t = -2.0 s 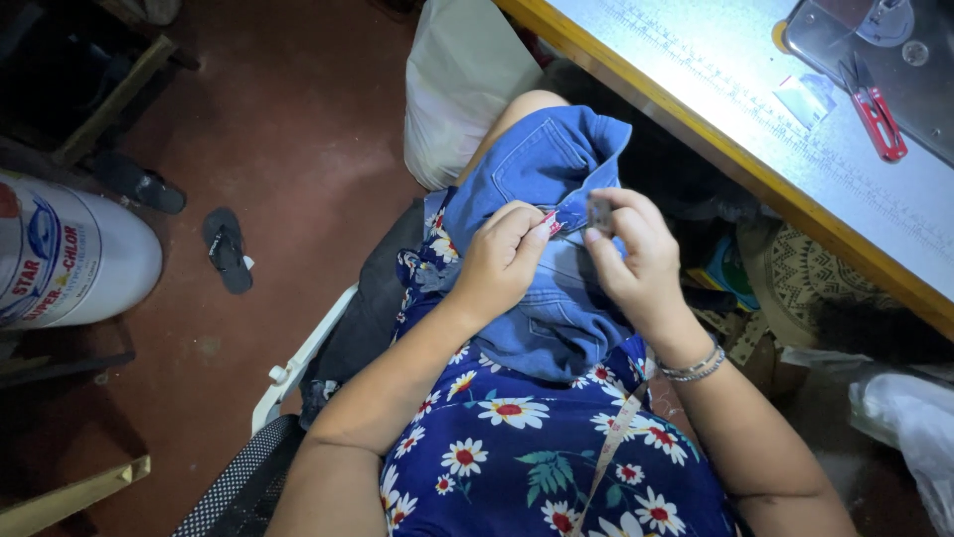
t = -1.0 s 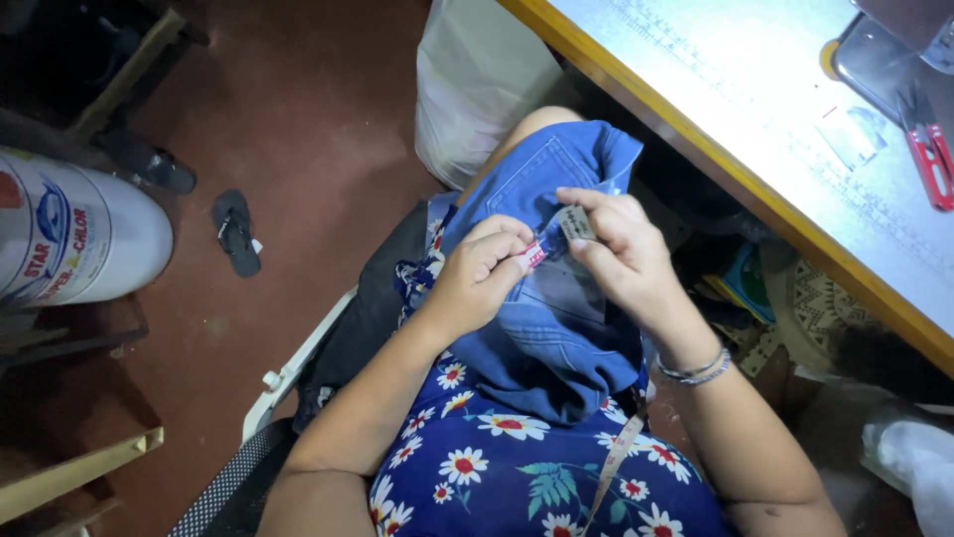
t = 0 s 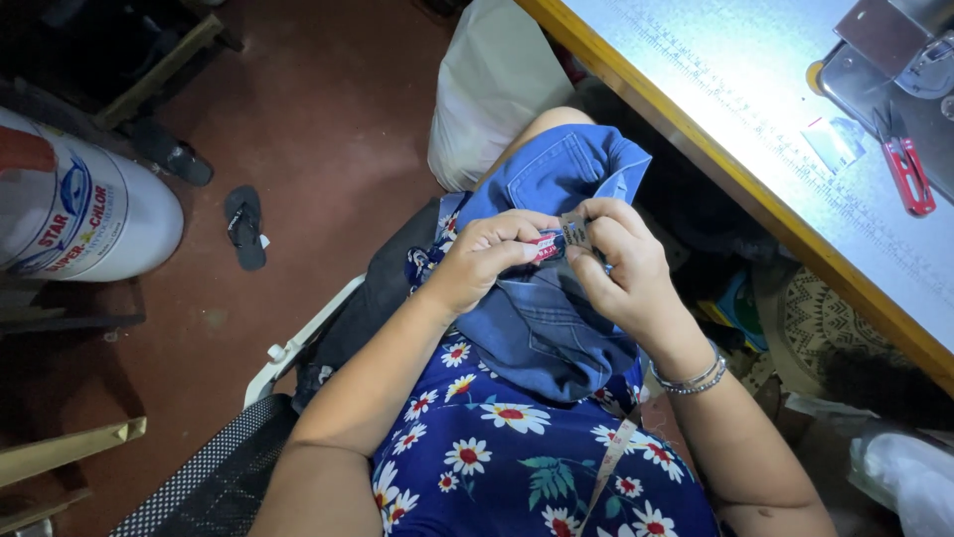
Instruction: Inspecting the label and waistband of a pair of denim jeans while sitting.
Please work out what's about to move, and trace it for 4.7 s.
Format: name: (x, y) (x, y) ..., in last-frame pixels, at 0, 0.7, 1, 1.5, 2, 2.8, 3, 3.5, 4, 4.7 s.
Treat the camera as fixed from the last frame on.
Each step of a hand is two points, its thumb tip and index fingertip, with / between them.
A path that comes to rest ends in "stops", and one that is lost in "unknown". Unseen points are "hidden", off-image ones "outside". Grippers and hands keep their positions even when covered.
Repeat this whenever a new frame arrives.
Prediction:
metal razor blade: (575, 233) (567, 239) (583, 236) (570, 235) (578, 232) (566, 244) (558, 255) (565, 246) stops
left hand: (536, 251)/(536, 263) (533, 252)/(533, 265) (526, 256)/(524, 271) (523, 259)/(523, 272) (513, 270)/(514, 279) (553, 247)/(548, 261) (547, 250)/(544, 266) (542, 257)/(533, 270) (535, 260)/(530, 272) (532, 256)/(528, 265)
right hand: (572, 243)/(588, 257) (566, 253)/(584, 259) (578, 252)/(595, 258) (565, 249)/(585, 254) (573, 254)/(592, 253) (555, 265)/(579, 269) (553, 272)/(577, 277) (563, 258)/(584, 269) (567, 258)/(589, 268) (561, 255)/(581, 264)

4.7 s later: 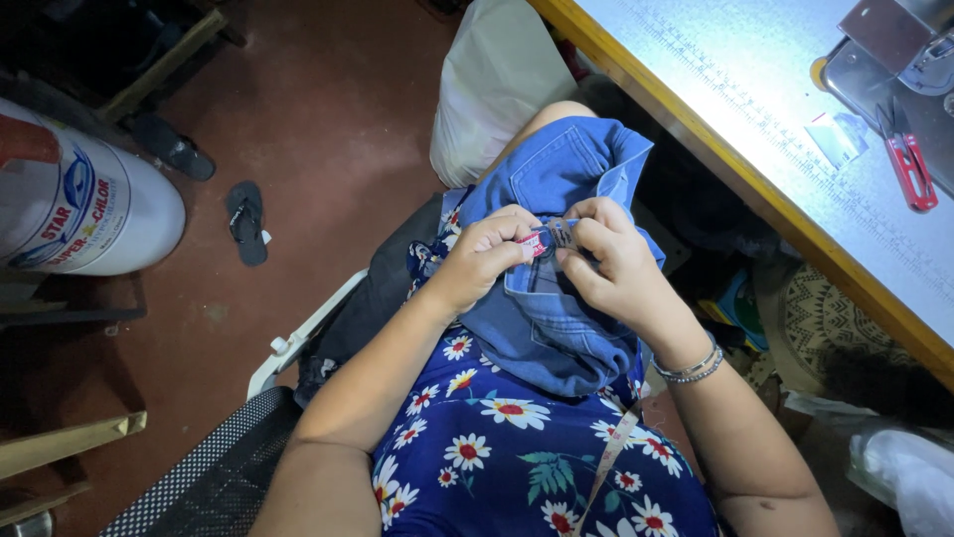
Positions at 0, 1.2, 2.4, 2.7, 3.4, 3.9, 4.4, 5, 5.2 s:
metal razor blade: (562, 234) (561, 233) (568, 230) (575, 230) (593, 221) (592, 219) (587, 224) stops
right hand: (562, 250)/(582, 259) (558, 250)/(579, 253) (563, 246)/(587, 254) (568, 246)/(593, 255) (582, 238)/(600, 255) stops

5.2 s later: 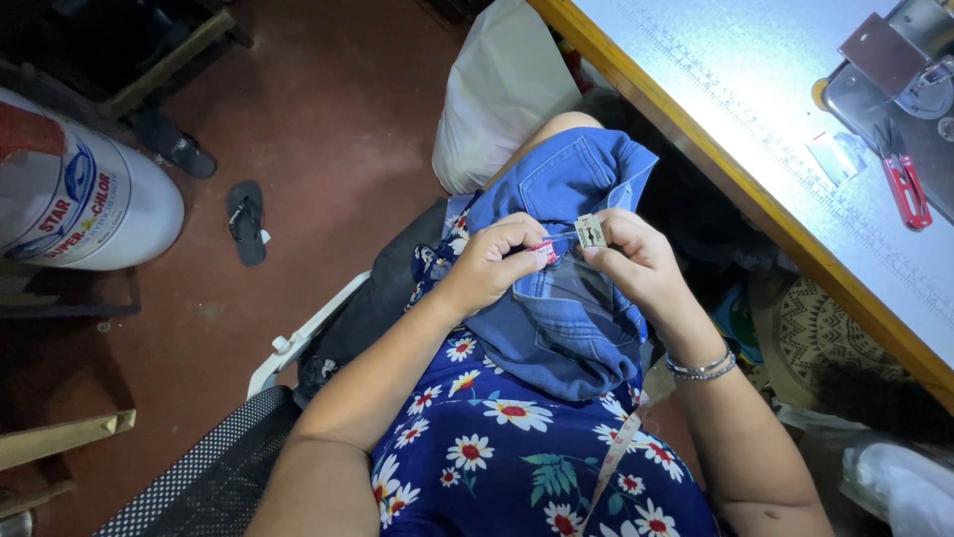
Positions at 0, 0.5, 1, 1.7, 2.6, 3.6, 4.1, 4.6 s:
metal razor blade: (590, 231) (588, 232) (584, 234) (583, 231) (579, 234) (571, 236) stops
right hand: (585, 248)/(603, 261) (582, 249)/(604, 262) (578, 249)/(600, 262) (578, 247)/(600, 260) (573, 247)/(596, 258) (564, 250)/(582, 262) stops

